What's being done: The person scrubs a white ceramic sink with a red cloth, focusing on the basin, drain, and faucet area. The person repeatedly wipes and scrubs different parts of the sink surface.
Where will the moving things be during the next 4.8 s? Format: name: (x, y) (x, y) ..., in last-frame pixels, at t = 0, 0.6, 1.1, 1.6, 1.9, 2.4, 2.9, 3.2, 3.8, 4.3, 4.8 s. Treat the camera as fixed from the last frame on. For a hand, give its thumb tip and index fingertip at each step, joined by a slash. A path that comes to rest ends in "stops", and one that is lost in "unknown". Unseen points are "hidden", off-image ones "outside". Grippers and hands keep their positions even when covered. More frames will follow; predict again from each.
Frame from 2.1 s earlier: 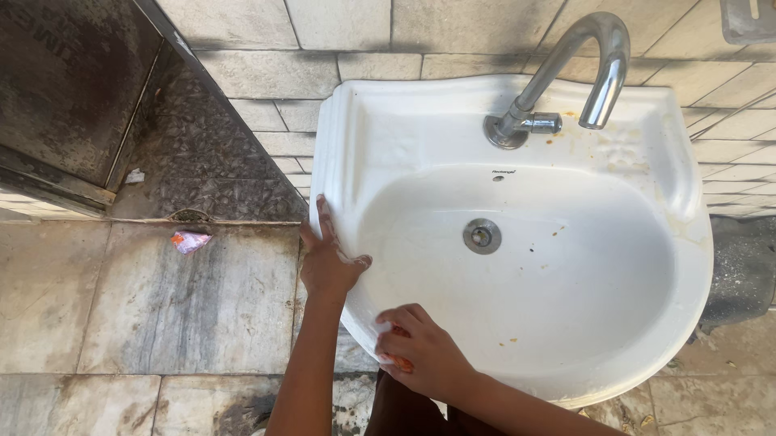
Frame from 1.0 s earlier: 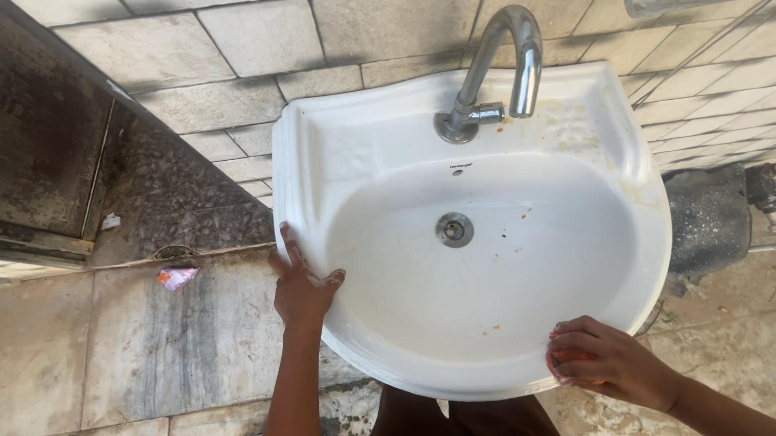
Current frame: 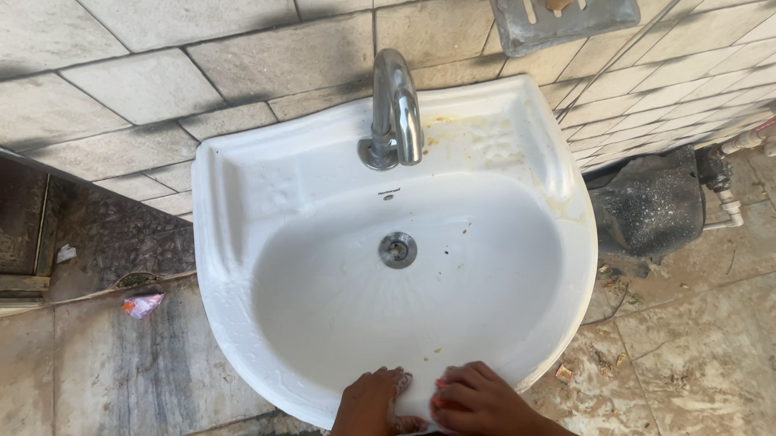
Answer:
red cloth: (444, 395) (540, 355) (501, 370) (483, 372) (557, 299) (538, 337) (536, 328) (447, 401) (467, 373) (482, 375) (535, 327)
left hand: (418, 427)/(404, 376) (490, 398)/(477, 338) (474, 399)/(463, 365) (426, 395)/(425, 377) (420, 395)/(418, 379) (415, 394)/(416, 379) (413, 391)/(413, 372) (421, 403)/(414, 364) (423, 403)/(415, 364) (423, 407)/(415, 362) (420, 415)/(415, 364)
right hand: (438, 424)/(437, 410) (513, 378)/(521, 367) (485, 390)/(488, 383) (477, 383)/(477, 371) (548, 304)/(546, 295) (520, 343)/(517, 328) (511, 352)/(514, 326) (439, 412)/(442, 393) (452, 409)/(466, 405) (471, 389)/(480, 385) (520, 318)/(533, 324)

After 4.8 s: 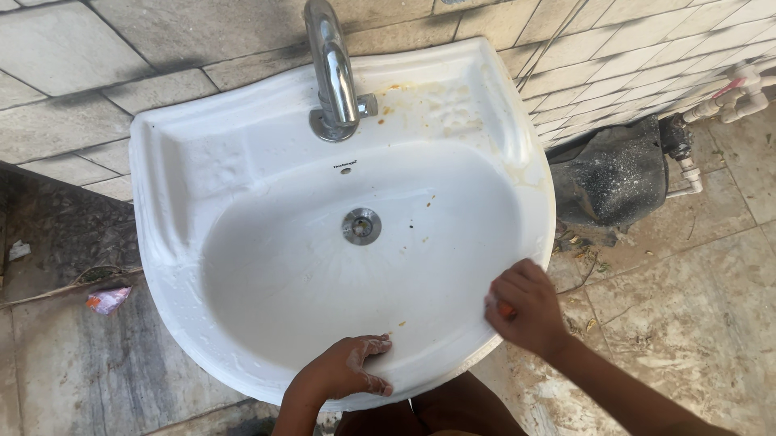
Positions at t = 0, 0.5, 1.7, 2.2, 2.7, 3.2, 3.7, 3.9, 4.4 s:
red cloth: (502, 306) (529, 258) (542, 176) (546, 162) (521, 267) (535, 288) (526, 212) (551, 220) (553, 255)
left hand: (389, 398)/(387, 349) (391, 392)/(386, 352) (444, 375)/(412, 351) (452, 372)/(418, 354) (453, 366)/(421, 349) (458, 365)/(424, 345) (454, 365)/(422, 349) stops
right hand: (488, 299)/(500, 304) (513, 256)/(520, 260) (534, 169)/(545, 169) (529, 154)/(549, 150) (496, 280)/(516, 248) (514, 307)/(537, 269) (514, 225)/(526, 194) (540, 228)/(557, 202) (547, 263)/(562, 226)

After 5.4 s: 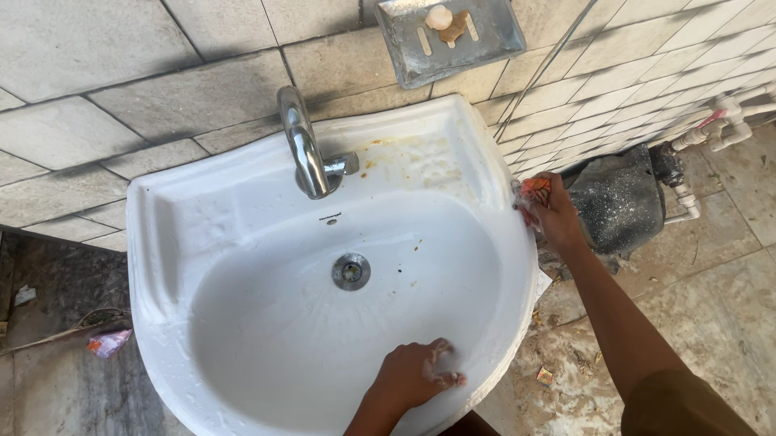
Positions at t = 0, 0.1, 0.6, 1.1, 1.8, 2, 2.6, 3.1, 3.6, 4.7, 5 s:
red cloth: (532, 194) (543, 222) (537, 218) (531, 332) (533, 334) (536, 228) (466, 230) (510, 238) (510, 270) (487, 356) (499, 218)
left hand: (467, 384)/(451, 350) (482, 376)/(478, 326) (493, 356)/(480, 321) (493, 354)/(478, 327) (492, 355)/(476, 334) (490, 356)/(473, 339) (464, 375)/(447, 368) (461, 386)/(440, 369) (459, 383)/(436, 368) (459, 378)/(435, 366) (460, 376)/(435, 365)
right hand: (532, 204)/(538, 181) (540, 228)/(550, 209) (530, 221)/(536, 204) (530, 322)/(531, 310) (529, 319)/(535, 316) (529, 222)/(539, 218) (462, 246)/(466, 237) (494, 241)/(506, 232) (500, 251)/(506, 258) (491, 322)/(493, 328) (500, 198)/(511, 203)

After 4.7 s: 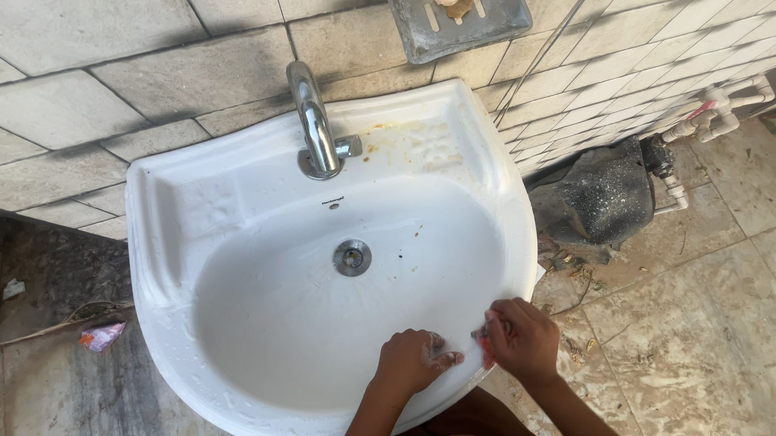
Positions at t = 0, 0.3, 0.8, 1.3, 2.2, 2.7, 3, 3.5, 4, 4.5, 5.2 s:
red cloth: (490, 339) (503, 205) (507, 246) (496, 332) (521, 301) (471, 388) (425, 411) outside outside (437, 357) (321, 332)
left hand: (462, 362)/(437, 351) (463, 359)/(437, 350) (464, 364)/(432, 352) (456, 360)/(431, 347) (356, 427)/(354, 403) (346, 412)/(359, 402) (344, 403)/(361, 388) (249, 408)/(258, 376) (242, 391)/(225, 367) (253, 382)/(225, 347) (229, 310)/(183, 275)
right hand: (494, 306)/(496, 312) (504, 185)/(514, 190) (498, 231)/(522, 223) (491, 312)/(509, 314) (515, 293)/(530, 285) (467, 407)/(485, 373) (429, 435)/(433, 395) outside/(286, 435) outside (437, 358)/(447, 332) (322, 343)/(312, 321)

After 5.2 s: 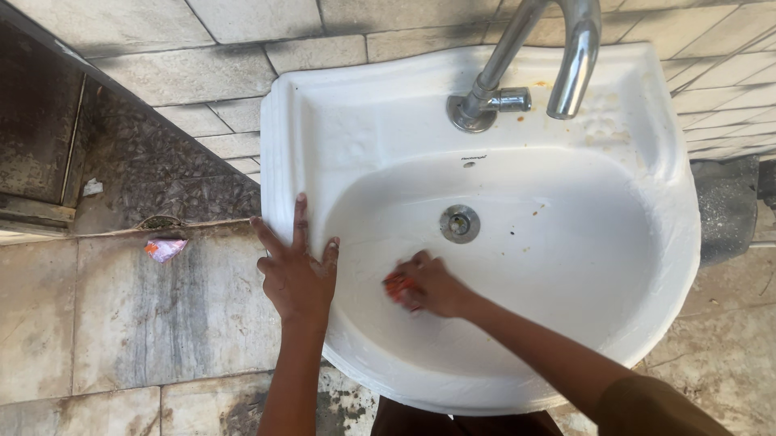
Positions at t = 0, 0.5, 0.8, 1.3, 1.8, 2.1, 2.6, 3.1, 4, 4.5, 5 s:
red cloth: (404, 288) (349, 292) (388, 227) (365, 246) (358, 246) (416, 231) (397, 222) (381, 241) (436, 226) (415, 243) (423, 231)
left hand: (334, 245)/(299, 198) (328, 229)/(296, 194) (330, 231)/(300, 196) (328, 234)/(307, 200) (324, 230)/(305, 197) stops
right hand: (404, 300)/(395, 275) (360, 303)/(348, 278) (391, 240)/(395, 210) (363, 257)/(365, 227) (360, 258)/(364, 227) (429, 249)/(412, 224) (401, 240)/(402, 207) (384, 258)/(381, 226) (437, 240)/(432, 222) (424, 248)/(408, 236) (427, 244)/(413, 221)

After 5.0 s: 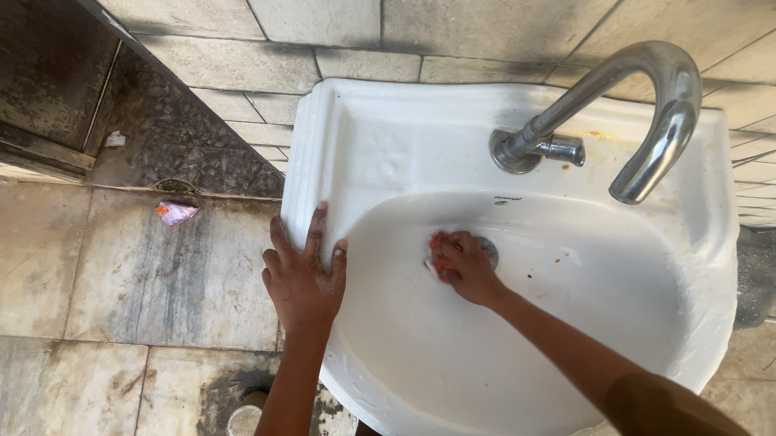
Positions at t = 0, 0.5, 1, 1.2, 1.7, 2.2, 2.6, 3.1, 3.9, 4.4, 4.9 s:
red cloth: (443, 254) (411, 275) (372, 300) (431, 330) (438, 265) (421, 230) (388, 228) (371, 230) (360, 203) (522, 193) (599, 201)
left hand: (338, 244)/(319, 206) (347, 246)/(318, 205) (346, 245)/(316, 202) (347, 244)/(316, 202) (344, 245)/(313, 203) (336, 246)/(321, 207) (344, 255)/(322, 201) (342, 247)/(302, 192) (353, 245)/(300, 186) (356, 245)/(293, 186) (356, 244)/(292, 189)
right hand: (444, 269)/(433, 243) (405, 302)/(395, 280) (379, 328)/(366, 304) (446, 357)/(422, 344) (431, 286)/(426, 267) (421, 241)/(417, 235) (378, 245)/(388, 222) (371, 250)/(367, 229) (370, 230)/(355, 204) (515, 208)/(514, 182) (589, 209)/(593, 196)

